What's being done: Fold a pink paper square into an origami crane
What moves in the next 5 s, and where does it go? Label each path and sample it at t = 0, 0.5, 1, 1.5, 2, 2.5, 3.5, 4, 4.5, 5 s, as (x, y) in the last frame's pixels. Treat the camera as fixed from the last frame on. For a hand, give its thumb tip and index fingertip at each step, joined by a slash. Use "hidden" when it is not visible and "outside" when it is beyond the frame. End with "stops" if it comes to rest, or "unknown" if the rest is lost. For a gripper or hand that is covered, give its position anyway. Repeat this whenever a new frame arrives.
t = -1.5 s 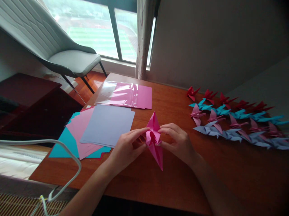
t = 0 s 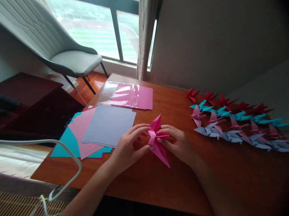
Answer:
left hand: (151, 144)/(153, 130) (149, 139)/(147, 125) (146, 136)/(147, 130) (150, 144)/(150, 132) (147, 142)/(152, 133) (151, 144)/(153, 137) (150, 140)/(153, 142) (154, 146)/(156, 141) (151, 145)/(151, 143) (148, 142)/(148, 135)
right hand: (159, 139)/(157, 136) (161, 135)/(160, 134) (162, 135)/(161, 133) (160, 137)/(160, 135) (159, 139)/(158, 135) (157, 141)/(161, 134) (158, 139)/(159, 139) (158, 137)/(159, 137) (159, 137)/(159, 136) (156, 148)/(155, 128)

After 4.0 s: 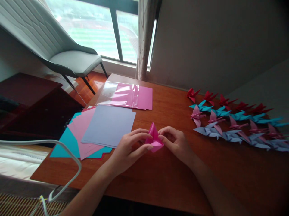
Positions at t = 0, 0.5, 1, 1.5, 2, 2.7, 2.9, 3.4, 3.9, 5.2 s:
bright pink folded origami paper: (154, 139) (154, 140) (153, 137) (155, 138) (155, 136) (156, 134) (157, 133) (160, 134) (158, 135) (154, 132)
left hand: (153, 146)/(156, 141) (150, 145)/(151, 143) (148, 142)/(148, 135) (153, 149)/(154, 137) (148, 144)/(153, 143) (148, 143)/(148, 132) (148, 141)/(148, 134) (146, 142)/(155, 134) (149, 145)/(147, 130) (149, 144)/(155, 140)
right hand: (158, 137)/(159, 137) (159, 137)/(159, 136) (156, 148)/(155, 128) (158, 143)/(158, 140) (156, 145)/(153, 141) (157, 143)/(156, 143) (158, 141)/(158, 142) (158, 142)/(158, 141) (157, 144)/(156, 145) (159, 141)/(159, 139)

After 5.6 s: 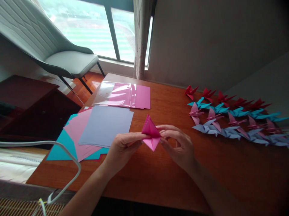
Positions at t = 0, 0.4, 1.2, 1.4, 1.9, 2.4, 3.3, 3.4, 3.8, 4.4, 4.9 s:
bright pink folded origami paper: (151, 133) (151, 134) (152, 134) (152, 135) (154, 140) (152, 138) (154, 138) (155, 136) (158, 139) (163, 141) (163, 141)
left hand: (145, 141)/(153, 137) (144, 141)/(152, 138) (145, 141)/(148, 127) (144, 142)/(147, 132) (145, 141)/(151, 140) (144, 138)/(149, 138) (150, 140)/(150, 135) (153, 142)/(153, 139) (160, 144)/(159, 145) (167, 147)/(165, 147) (167, 147)/(164, 150)
right hand: (161, 141)/(160, 139) (159, 140)/(154, 138) (159, 139)/(158, 130) (160, 140)/(158, 134) (159, 140)/(154, 139) (159, 138)/(153, 138) (156, 139)/(154, 140) (157, 138)/(155, 138) (162, 135)/(162, 136) (161, 137)/(162, 138) (164, 135)/(169, 138)

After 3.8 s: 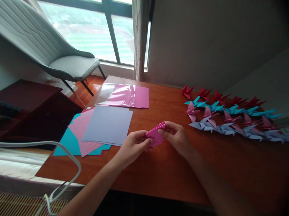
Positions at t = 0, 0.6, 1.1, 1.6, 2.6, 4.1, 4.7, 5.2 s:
bright pink folded origami paper: (155, 135) (159, 136) (160, 137) (160, 137) (160, 139) (161, 140) (160, 139) (154, 131)
left hand: (156, 139)/(156, 141) (163, 142)/(162, 142) (163, 142)/(161, 145) (163, 143)/(162, 145) (161, 145)/(160, 151) (159, 139)/(162, 151) (160, 140)/(161, 146) (158, 137)/(157, 139)
right hand: (158, 131)/(159, 132) (157, 132)/(159, 134) (160, 130)/(165, 134) (162, 126)/(166, 135) (169, 124)/(166, 128) (164, 126)/(163, 137) (165, 123)/(167, 137) (155, 135)/(154, 136)

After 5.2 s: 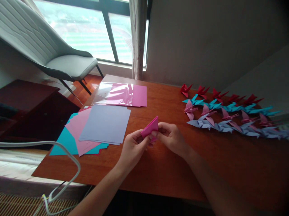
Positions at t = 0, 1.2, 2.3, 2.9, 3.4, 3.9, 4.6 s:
bright pink folded origami paper: (151, 130) (155, 135) (150, 133) (151, 131) (151, 128) (151, 126) (150, 125)
right hand: (152, 133)/(152, 134) (153, 131)/(155, 136) (153, 133)/(151, 135) (154, 131)/(154, 132) (155, 129)/(155, 130) (158, 125)/(156, 125) (159, 125)/(157, 124)

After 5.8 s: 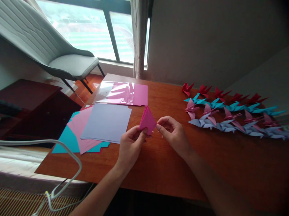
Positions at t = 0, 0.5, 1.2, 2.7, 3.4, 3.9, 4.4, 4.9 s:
bright pink folded origami paper: (148, 122) (146, 121) (148, 122) (156, 123) (156, 123) (156, 131) (158, 138) (157, 137)
left hand: (150, 129)/(151, 131) (148, 129)/(149, 131) (148, 131)/(149, 132) (159, 132)/(155, 129) (156, 130)/(155, 128) (159, 136)/(155, 133) (162, 143)/(158, 141) (158, 140)/(157, 139)
right hand: (155, 126)/(158, 127) (155, 125)/(157, 128) (155, 126)/(155, 129) (157, 126)/(154, 126) (158, 125)/(156, 126) (156, 129)/(154, 129) (162, 126)/(161, 127) (163, 121)/(161, 126)

